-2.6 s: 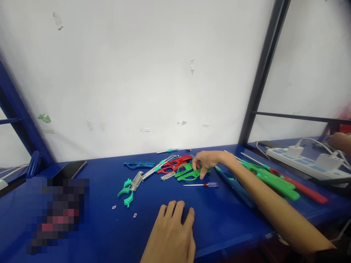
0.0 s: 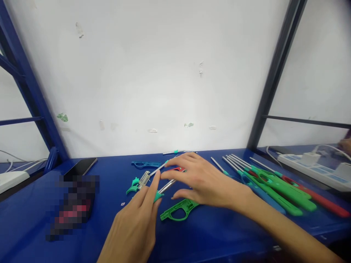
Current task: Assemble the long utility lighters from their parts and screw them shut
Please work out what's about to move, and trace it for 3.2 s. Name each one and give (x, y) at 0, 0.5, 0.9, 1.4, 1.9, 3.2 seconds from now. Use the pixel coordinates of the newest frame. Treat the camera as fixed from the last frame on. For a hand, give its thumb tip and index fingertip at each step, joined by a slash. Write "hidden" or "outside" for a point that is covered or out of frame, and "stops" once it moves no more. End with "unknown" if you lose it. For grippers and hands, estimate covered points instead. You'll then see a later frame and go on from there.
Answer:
green lighter casing half: (185, 207) (184, 212) (185, 230) (186, 229) (186, 229) (180, 228)
metal nozzle tube with teal collar: (163, 189) (163, 204) (162, 215) (161, 228) stops
right hand: (173, 193)/(163, 177) (196, 223)/(186, 201) (196, 239)/(186, 224) (197, 234)/(188, 229) (196, 233)/(188, 227) (178, 224)/(178, 224)

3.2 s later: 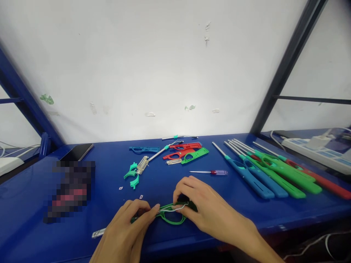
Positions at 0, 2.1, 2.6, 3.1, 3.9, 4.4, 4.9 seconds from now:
green lighter casing half: (178, 213) (185, 209) (184, 211) (184, 211) (185, 211) (188, 210) (190, 209)
metal nozzle tube with teal collar: (158, 212) hidden (158, 214) (152, 212) (140, 211) (114, 215) (126, 213)
teal plastic trigger: (134, 183) (134, 183) (134, 183) (134, 183) (153, 191) (172, 208) (177, 214)
right hand: (177, 208)/(176, 208) (193, 204)/(195, 208) (192, 209)/(192, 212) (192, 213)/(190, 217) (192, 213)/(189, 215) (194, 209)/(189, 212) (193, 210)/(189, 211)

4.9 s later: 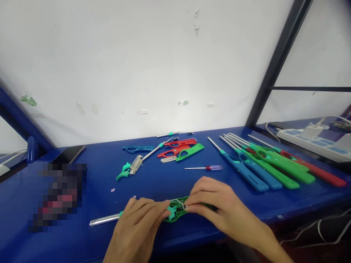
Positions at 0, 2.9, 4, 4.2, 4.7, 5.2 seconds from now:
metal nozzle tube with teal collar: (116, 217) (122, 215) (125, 215) (126, 215) (123, 216) (123, 216)
left hand: (161, 212)/(171, 204) (156, 206)/(173, 202) (164, 216)/(176, 202) (166, 213)/(176, 203) (165, 212)/(175, 207) (170, 211)/(177, 209)
right hand: (186, 209)/(183, 210) (186, 212)/(186, 213) (188, 213)/(185, 215) (188, 213)/(184, 215) (185, 209)/(188, 214) (185, 210)/(188, 213)

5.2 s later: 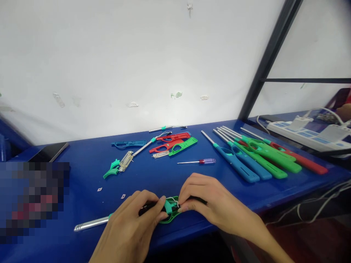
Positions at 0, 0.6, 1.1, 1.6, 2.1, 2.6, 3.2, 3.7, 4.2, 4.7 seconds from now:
metal nozzle tube with teal collar: (108, 218) (108, 219) (108, 218) (109, 219) (115, 220) (122, 215) (118, 219) (114, 223) (113, 227) (113, 227)
left hand: (161, 209)/(168, 206) (159, 208)/(168, 204) (155, 211)/(168, 203) (154, 213)/(167, 204) (161, 215)/(171, 207) (136, 211)/(155, 195) (133, 219)/(146, 214) (134, 221)/(145, 208) (118, 198)/(125, 186) (97, 179)/(105, 180)
right hand: (177, 207)/(180, 210) (179, 203)/(180, 213) (185, 219)/(178, 212) (190, 212)/(177, 213) (187, 210)/(175, 214) (188, 212)/(177, 208) (187, 213)/(177, 200) (191, 180)/(181, 175) (181, 148)/(174, 143) (137, 157)/(135, 151)

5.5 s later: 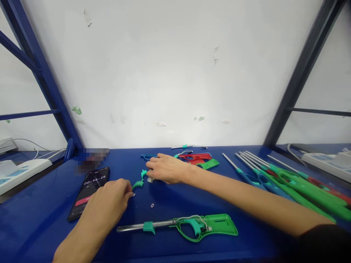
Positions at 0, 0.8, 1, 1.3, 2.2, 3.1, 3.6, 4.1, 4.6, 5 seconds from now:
metal nozzle tube with teal collar: (154, 225) (154, 225) (154, 225) (154, 225) (154, 225) (154, 225) (154, 225) (143, 222) (147, 222) (147, 223)
clear fuel tank: (150, 179) (195, 182) (197, 188) (199, 190) (193, 195) (192, 200) (218, 185) (215, 214) (213, 221) (214, 219)
small flat valve lever: (133, 194) (163, 184) (180, 187) (183, 190) (185, 195) (181, 202) (206, 181) (209, 218) (209, 225) (210, 224)
left hand: (127, 190)/(129, 195) (161, 182)/(164, 187) (179, 185)/(180, 187) (182, 187)/(180, 186) (188, 188)/(176, 197) (181, 197)/(161, 206) (186, 193)/(187, 192) (188, 213)/(198, 224) (187, 214)/(192, 229) (189, 210)/(197, 215)
right hand: (158, 175)/(153, 177) (191, 186)/(187, 183) (193, 192)/(191, 190) (196, 193)/(195, 191) (196, 192)/(192, 195) (196, 198)/(187, 201) (216, 190)/(205, 180) (208, 215)/(201, 215) (208, 216)/(203, 220) (208, 211)/(201, 212)

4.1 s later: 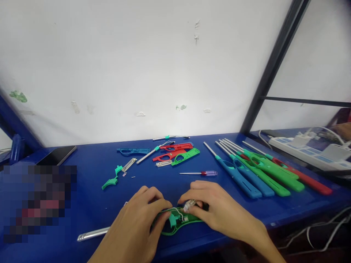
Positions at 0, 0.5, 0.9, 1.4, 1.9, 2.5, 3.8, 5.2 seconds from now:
metal nozzle tube with teal collar: (104, 231) (111, 229) (112, 230) (114, 231) (115, 231) (118, 229) (119, 229) (122, 227)
clear fuel tank: (191, 205) (190, 212) (191, 209) (192, 192) (188, 197) stops
small flat valve lever: (185, 210) (185, 217) (185, 216) (184, 192) (180, 199) stops
left hand: (165, 208)/(174, 217) (163, 209)/(169, 223) (166, 205)/(175, 207) (169, 201)/(179, 205) (171, 199)/(180, 202) stops
right hand: (185, 206)/(178, 208) (185, 208)/(180, 212) (185, 202)/(178, 205) (190, 196)/(186, 193) (188, 198)/(175, 191) (188, 201)/(173, 192) (187, 202)/(173, 194) (188, 201)/(181, 194)

